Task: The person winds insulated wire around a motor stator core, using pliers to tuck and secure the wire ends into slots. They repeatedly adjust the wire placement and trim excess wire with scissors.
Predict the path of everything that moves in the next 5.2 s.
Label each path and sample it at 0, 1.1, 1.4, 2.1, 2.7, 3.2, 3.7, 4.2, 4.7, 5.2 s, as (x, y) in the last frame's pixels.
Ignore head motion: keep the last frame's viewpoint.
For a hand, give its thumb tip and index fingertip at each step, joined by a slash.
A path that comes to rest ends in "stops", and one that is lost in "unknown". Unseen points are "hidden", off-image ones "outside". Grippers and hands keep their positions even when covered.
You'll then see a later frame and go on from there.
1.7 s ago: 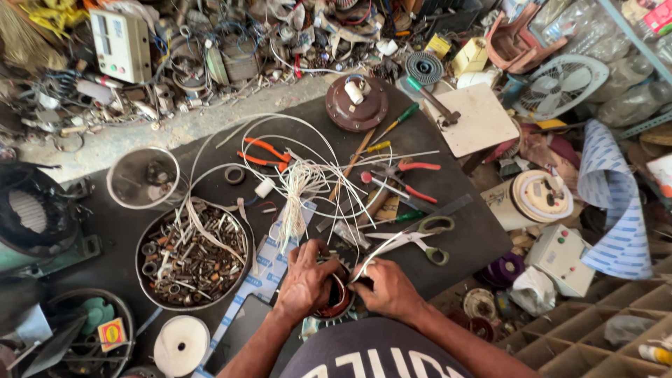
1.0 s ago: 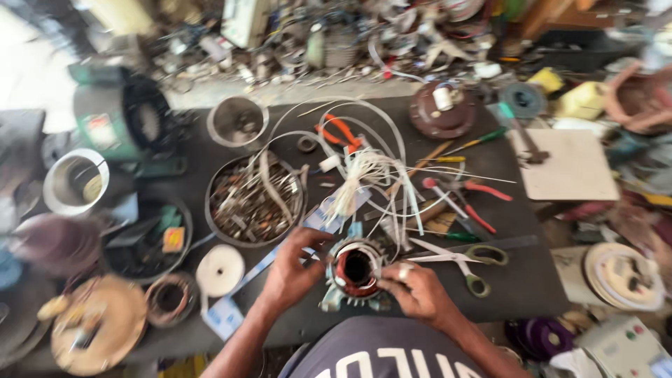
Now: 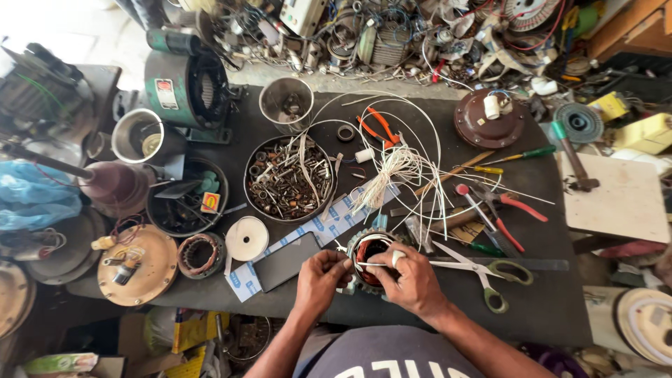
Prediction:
white insulated lead wire: (368, 265) (367, 247) (367, 246) (366, 243) (367, 242) (364, 240) (364, 239) (363, 241) (361, 241) (355, 246)
left hand: (347, 260)/(347, 261) (341, 251)/(317, 238) (342, 250)/(318, 236) (344, 248)/(320, 234) stops
right hand: (372, 268)/(373, 262) (366, 247)/(365, 241) (364, 246)/(363, 240) (369, 245)/(366, 240) (369, 244)/(365, 239) (369, 242)/(365, 236) (371, 240)/(366, 235) (365, 243)/(362, 235) (367, 245)/(362, 236) (363, 244)/(358, 240)

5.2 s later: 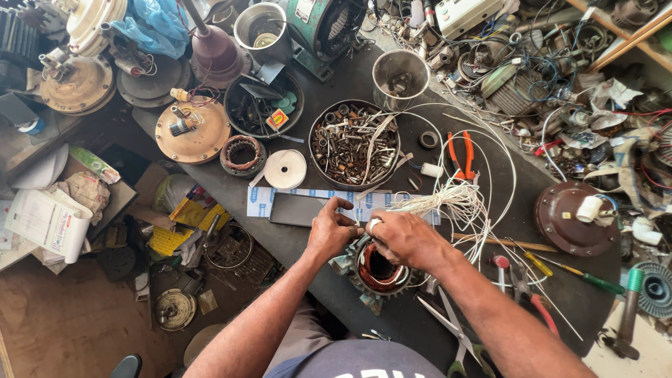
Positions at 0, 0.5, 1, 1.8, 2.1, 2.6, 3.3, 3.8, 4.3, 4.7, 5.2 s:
left hand: (361, 230)/(350, 208) (362, 229)/(352, 207) (362, 226)/(351, 206) (359, 226)/(356, 198) (360, 239)/(371, 231) (359, 241)/(363, 235) (354, 236)/(355, 230) (348, 235)/(348, 231) (343, 221)/(347, 219) (357, 241)/(360, 238) (358, 243)/(359, 240)
right hand: (378, 242)/(376, 235) (379, 243)/(382, 237) (381, 253)/(382, 245) (382, 250)/(383, 242) (385, 252)/(382, 246) (380, 258)/(382, 247) (376, 249)/(377, 245) (376, 252)/(378, 249) (379, 257)/(381, 254) (381, 259)/(381, 254) (375, 258)/(377, 256)

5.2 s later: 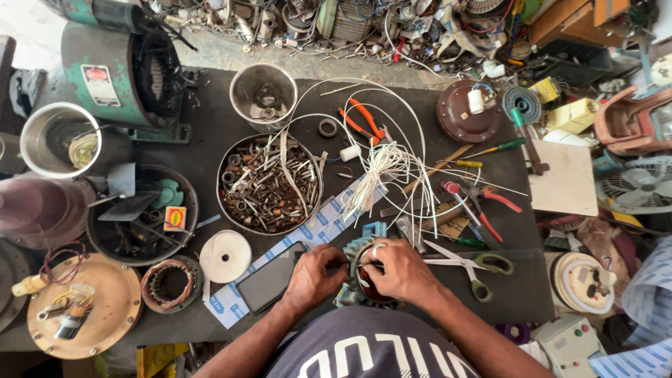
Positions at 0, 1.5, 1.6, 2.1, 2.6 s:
small red-capped tester screwdriver: (464, 205) (464, 205) (466, 207) (445, 256) (401, 234)
left hand: (345, 267)/(343, 262) (334, 262)/(331, 256) stops
right hand: (368, 266)/(366, 262) (463, 235)/(456, 226) (464, 236)/(454, 226) (434, 249)/(417, 235) (398, 228)/(382, 225)

